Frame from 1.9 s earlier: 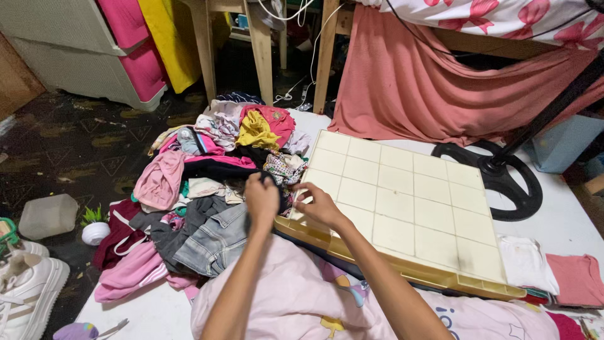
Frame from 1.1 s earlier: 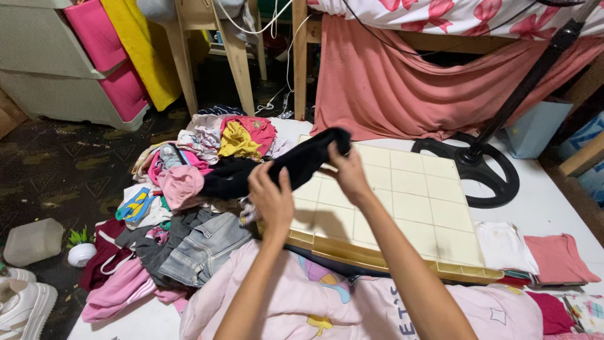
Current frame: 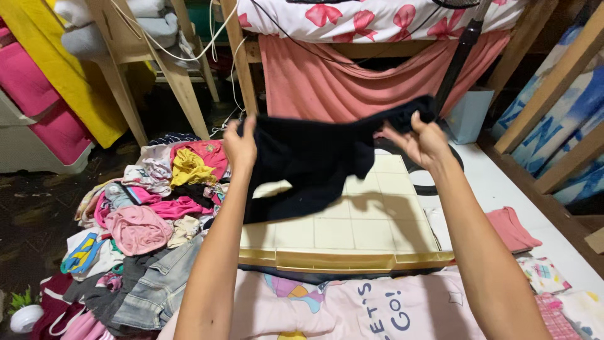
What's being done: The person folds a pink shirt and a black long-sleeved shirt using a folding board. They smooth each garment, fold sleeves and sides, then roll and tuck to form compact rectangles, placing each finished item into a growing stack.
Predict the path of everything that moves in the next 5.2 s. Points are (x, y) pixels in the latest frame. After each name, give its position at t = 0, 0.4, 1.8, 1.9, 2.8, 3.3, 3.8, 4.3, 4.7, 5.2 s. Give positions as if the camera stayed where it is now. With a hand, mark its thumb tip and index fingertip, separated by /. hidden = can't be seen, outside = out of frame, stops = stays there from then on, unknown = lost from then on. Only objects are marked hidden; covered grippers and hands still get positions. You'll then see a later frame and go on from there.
black long-sleeved unicorn shirt: (311, 156) (334, 199) (334, 242) (334, 243) (366, 220) (363, 219) (357, 226) (363, 220) (375, 212) (375, 206)
left hand: (252, 114)/(241, 120) (305, 203)/(293, 207) (313, 203)/(312, 187) (321, 212)/(316, 188) (338, 182)/(329, 178) (348, 163)/(359, 162) (368, 159)/(366, 159) (365, 163)/(365, 157) (386, 159)/(368, 167) (357, 171)/(354, 165)
right hand: (416, 113)/(402, 114) (422, 162)/(419, 157) (372, 211)/(368, 204) (380, 207)/(372, 199) (413, 167)/(411, 151) (397, 159)/(398, 167) (385, 166)/(373, 164) (374, 160)/(374, 157) (388, 139)/(401, 134) (386, 143)/(395, 136)

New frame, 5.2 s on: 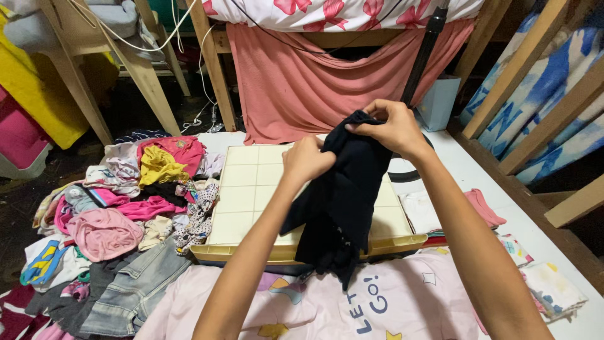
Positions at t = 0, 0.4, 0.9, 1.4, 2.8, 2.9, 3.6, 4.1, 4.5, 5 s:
black long-sleeved unicorn shirt: (345, 194) (357, 179) (359, 172) (373, 172) (362, 158) (359, 157) (383, 158) (379, 146) (326, 142) (278, 143)
left hand: (326, 160)/(324, 154) (325, 151)/(329, 141) (309, 150)/(319, 138) (346, 182)/(343, 173) (291, 157)/(287, 152) (287, 153)/(283, 149) (282, 199)/(278, 189) (248, 175)/(254, 159) (199, 156)/(210, 151) (200, 101)/(189, 86)
right hand: (352, 130)/(361, 122) (358, 120)/(360, 110) (365, 114)/(366, 104) (373, 113)/(373, 102) (401, 101)/(398, 93) (403, 101)/(399, 95) (404, 89)/(396, 89) (419, 87)/(409, 82) (352, 97)/(340, 62) (328, 113)/(316, 101)

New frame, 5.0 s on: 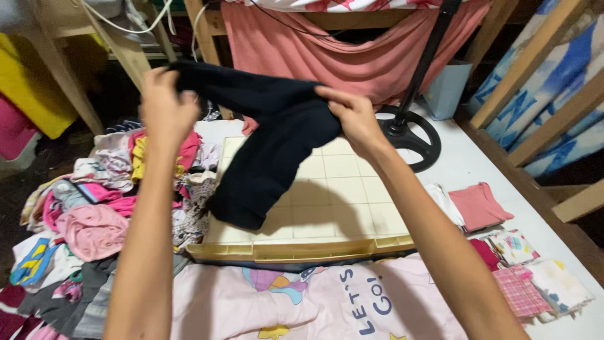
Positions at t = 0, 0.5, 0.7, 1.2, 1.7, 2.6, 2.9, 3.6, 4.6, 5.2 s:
black long-sleeved unicorn shirt: (276, 137) (324, 191) (325, 191) (322, 203) (321, 199) stops
left hand: (189, 92)/(176, 76) (265, 189)/(244, 198) (273, 199)/(250, 207) (248, 212)/(236, 196) (266, 211)/(266, 202) (254, 222)/(249, 201) (260, 207)/(252, 190) (283, 205)/(277, 190) (312, 201)/(312, 195) (287, 210)/(276, 191)
right hand: (330, 104)/(317, 91) (392, 173)/(387, 166) (388, 183)/(390, 171) (392, 196)/(391, 182) (388, 190)/(382, 182) (385, 203)/(378, 191) (386, 190)/(390, 182) (358, 205)/(360, 191) stops

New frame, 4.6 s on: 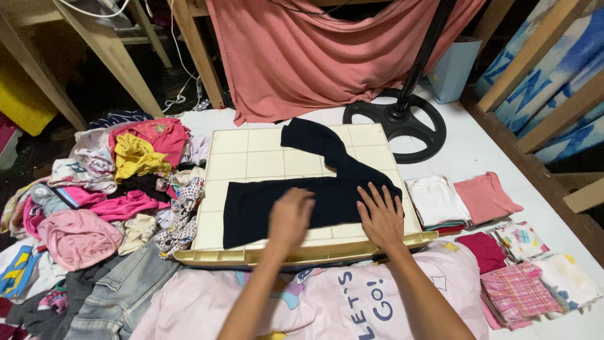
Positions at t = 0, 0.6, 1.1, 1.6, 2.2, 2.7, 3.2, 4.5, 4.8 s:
black long-sleeved unicorn shirt: (319, 198) (315, 198) (314, 197) (312, 195) (323, 200) (317, 198) (324, 196) (307, 195) (306, 198)
left hand: (308, 202)/(308, 194) (281, 211)/(269, 189) (273, 206)/(258, 190) (285, 141)/(272, 140) (298, 126)/(287, 122) (278, 118)/(270, 115) (281, 106)/(273, 106) (273, 134)/(275, 129) (280, 132)/(281, 127)
right hand: (359, 205)/(359, 188) (360, 204)/(362, 186) (366, 186)/(368, 185) (370, 183)/(373, 181) (373, 183)/(376, 181) (371, 185)/(375, 182) (372, 184)/(376, 182) (370, 184)/(382, 164) (345, 191)/(363, 154)

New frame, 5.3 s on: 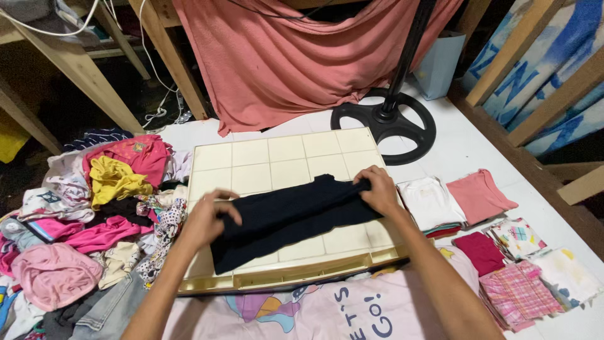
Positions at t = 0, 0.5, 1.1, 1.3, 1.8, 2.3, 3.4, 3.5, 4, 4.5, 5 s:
left hand: (215, 225)/(235, 219) (221, 239)/(231, 225) (240, 219)/(223, 227) (243, 218)/(228, 223) (237, 215)/(221, 213) (320, 222)/(328, 206) (287, 196)/(286, 191) (323, 204)/(325, 189) (239, 203)/(234, 195) (224, 211)/(213, 204) (228, 210)/(214, 204)
right hand: (363, 192)/(357, 181) (382, 196)/(368, 186) (370, 187)/(371, 191) (361, 192)/(374, 192) (359, 200)/(372, 193) (331, 215)/(338, 205) (339, 208)/(341, 202) (340, 208)/(342, 200) (340, 207)/(342, 201) (334, 213)/(340, 199) (311, 225)/(309, 205)

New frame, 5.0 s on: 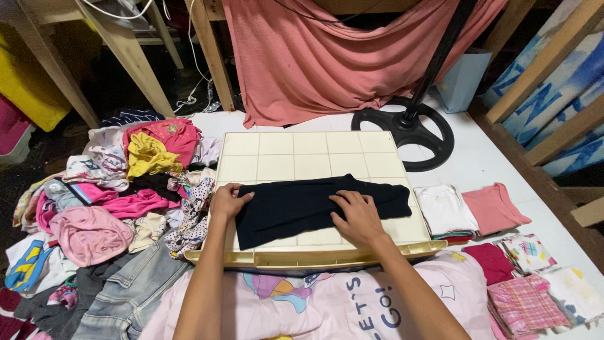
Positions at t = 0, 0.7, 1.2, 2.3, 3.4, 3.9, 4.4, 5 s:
black long-sleeved unicorn shirt: (316, 206) (318, 203) (316, 205) (343, 205) (330, 206) (328, 207) (327, 205) (322, 208)
left hand: (252, 196)/(239, 189) (254, 196)/(239, 190) (254, 193)/(239, 189) (242, 220)/(254, 214) (321, 196)/(309, 190) (291, 203)/(273, 194) (276, 200)/(264, 197) (247, 202)/(235, 212)
right hand: (333, 215)/(333, 196) (298, 219)/(297, 207) (318, 193)/(313, 187) (450, 153)/(437, 145) (370, 219)/(366, 193) (388, 211)/(386, 202) (382, 205)/(385, 201) (338, 189)/(334, 180)

